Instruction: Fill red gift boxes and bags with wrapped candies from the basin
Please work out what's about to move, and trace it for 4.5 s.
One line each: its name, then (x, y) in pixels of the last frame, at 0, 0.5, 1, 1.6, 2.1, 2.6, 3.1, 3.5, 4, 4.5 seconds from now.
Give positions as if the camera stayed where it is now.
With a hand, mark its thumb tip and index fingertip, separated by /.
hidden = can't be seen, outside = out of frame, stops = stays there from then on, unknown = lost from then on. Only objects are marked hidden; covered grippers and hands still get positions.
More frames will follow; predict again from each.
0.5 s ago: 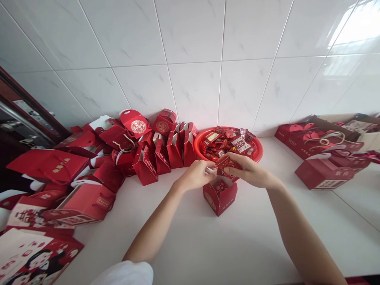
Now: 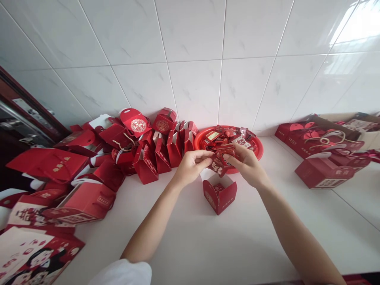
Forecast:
small red gift box: (220, 194) (221, 197) (220, 195) (220, 194) (219, 198) (219, 196) (218, 196) (220, 196) (229, 196) (229, 191)
handful of red wrapped candies: (222, 159) (234, 150) (214, 169) (217, 193) (217, 193) hidden hidden hidden hidden hidden
left hand: (214, 159)/(218, 155) (223, 185)/(232, 190) (209, 180)/(209, 185) (203, 194)/(208, 186) (212, 200)/(212, 188) (217, 194)/(218, 179) (216, 193)/(215, 179) (221, 194)/(219, 184) (231, 198)/(226, 189) (234, 201)/(230, 184)
right hand: (223, 152)/(221, 153) (229, 150)/(233, 147) (215, 168)/(215, 163) (223, 175)/(215, 168) (228, 196)/(220, 183) (229, 185)/(230, 176) (229, 185)/(227, 184) (225, 190)/(224, 183) (233, 184)/(228, 183) (234, 184)/(229, 181)

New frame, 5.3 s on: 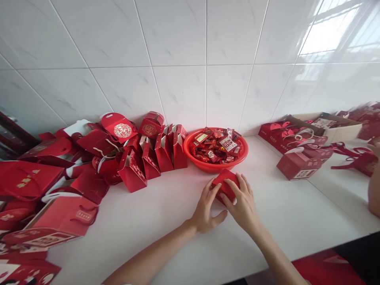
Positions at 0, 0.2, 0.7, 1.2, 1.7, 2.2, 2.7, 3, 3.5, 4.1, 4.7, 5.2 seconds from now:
small red gift box: (226, 187) (229, 188) (351, 185) (328, 174) stops
red floral gift bag: (132, 171) (132, 171) (132, 171) (132, 171) (132, 171) (132, 171) (130, 173) (121, 180) (195, 184) (198, 186) (195, 187) (196, 188)
left hand: (224, 211)/(221, 183) (223, 211)/(219, 182) (222, 206)/(224, 191) (223, 207)/(226, 199) (223, 210)/(226, 202) (160, 160)/(162, 156) (118, 162)/(120, 158) (100, 156)/(106, 150) (188, 164)/(195, 162) (193, 167)/(195, 160) (201, 150)/(202, 148) (204, 154)/(206, 155)
right hand: (222, 192)/(223, 180) (228, 194)/(228, 182) (344, 181)/(353, 176) (323, 162)/(327, 163) (319, 158)/(330, 154) (226, 180)/(222, 179) (206, 209)/(201, 212) (203, 201)/(200, 203) (207, 187)/(206, 184) (209, 185)/(206, 180) (213, 185)/(208, 180) (227, 152)/(223, 150)

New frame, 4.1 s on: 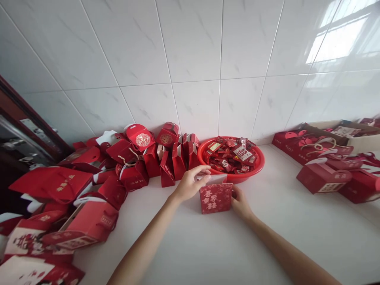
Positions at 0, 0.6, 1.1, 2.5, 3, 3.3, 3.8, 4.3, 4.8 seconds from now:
handful of assorted wrapped candies: hidden hidden hidden hidden hidden hidden hidden (235, 145) (246, 143)
left hand: (211, 176)/(212, 168) (218, 158)/(217, 157) (220, 163)/(221, 164) (216, 154)/(223, 150) (215, 155)/(218, 148) (217, 152)/(217, 146) (209, 139)/(211, 146) (221, 152)/(224, 149) (221, 147)/(225, 149)
right hand: (225, 194)/(221, 189) (229, 195)/(224, 189) (244, 161)/(239, 159) (231, 159)/(227, 155) (228, 169)/(224, 162) (227, 170)/(221, 166) (226, 167)/(226, 167) (233, 145)/(236, 148) (238, 139)/(241, 150)

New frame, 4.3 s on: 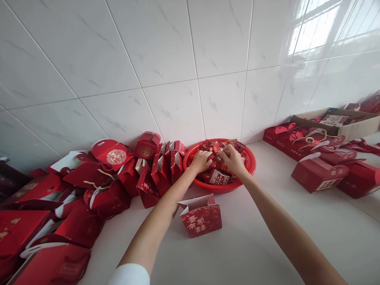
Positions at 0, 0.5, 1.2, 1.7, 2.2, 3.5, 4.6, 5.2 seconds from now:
handful of assorted wrapped candies: (223, 151) (234, 148) (233, 149) (247, 151) (248, 150) (250, 150) (248, 152) (247, 153)
left hand: (210, 159)/(213, 154) (209, 154)/(214, 154) (218, 154)/(220, 157) (228, 175)/(233, 161) (203, 152)/(206, 149) (212, 144)/(214, 139) (233, 180)/(236, 168) (232, 179)/(239, 163)
right hand: (220, 151)/(224, 154) (225, 145)/(229, 156) (222, 152)/(227, 149) (242, 146)/(247, 145) (243, 147)/(248, 147) (246, 144)/(251, 147) (243, 147)/(247, 147) (243, 147)/(247, 147)

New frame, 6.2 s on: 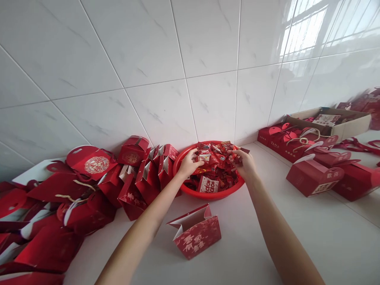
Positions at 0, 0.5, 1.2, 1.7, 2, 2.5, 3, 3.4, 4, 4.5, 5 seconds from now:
left hand: (204, 161)/(198, 149) (204, 161)/(205, 157) (218, 168)/(224, 165) (221, 184)/(227, 180) (220, 181)/(229, 177) (213, 182)/(226, 179) (222, 189)/(225, 189) (208, 167)/(214, 166) (211, 156)/(203, 152) (206, 156)/(204, 152) (202, 162)/(203, 152)

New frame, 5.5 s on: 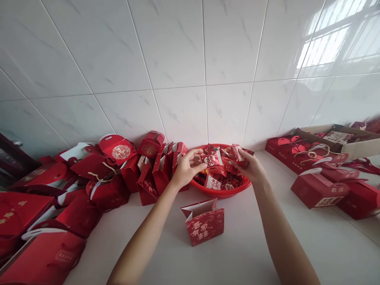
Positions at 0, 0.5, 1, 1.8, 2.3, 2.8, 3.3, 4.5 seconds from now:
red floral gift bag: (205, 223) (205, 223) (208, 221) (209, 221) (209, 220) (208, 221) (203, 208) (205, 210)
handful of assorted wrapped candies: (239, 158) (224, 166) (220, 174) (211, 189) (216, 179) (208, 193) (218, 177) (203, 216)
small red wrapped candy: (198, 160) (187, 187) hidden hidden hidden hidden hidden hidden
left hand: (207, 165)/(203, 154) (202, 188)/(199, 189) (200, 211)/(204, 200) (201, 223)/(211, 197) (201, 223)/(206, 194) (198, 221)/(207, 196) (196, 224)/(212, 191) (189, 219)/(208, 195)
right hand: (237, 149)/(238, 150) (213, 166)/(216, 161) unknown

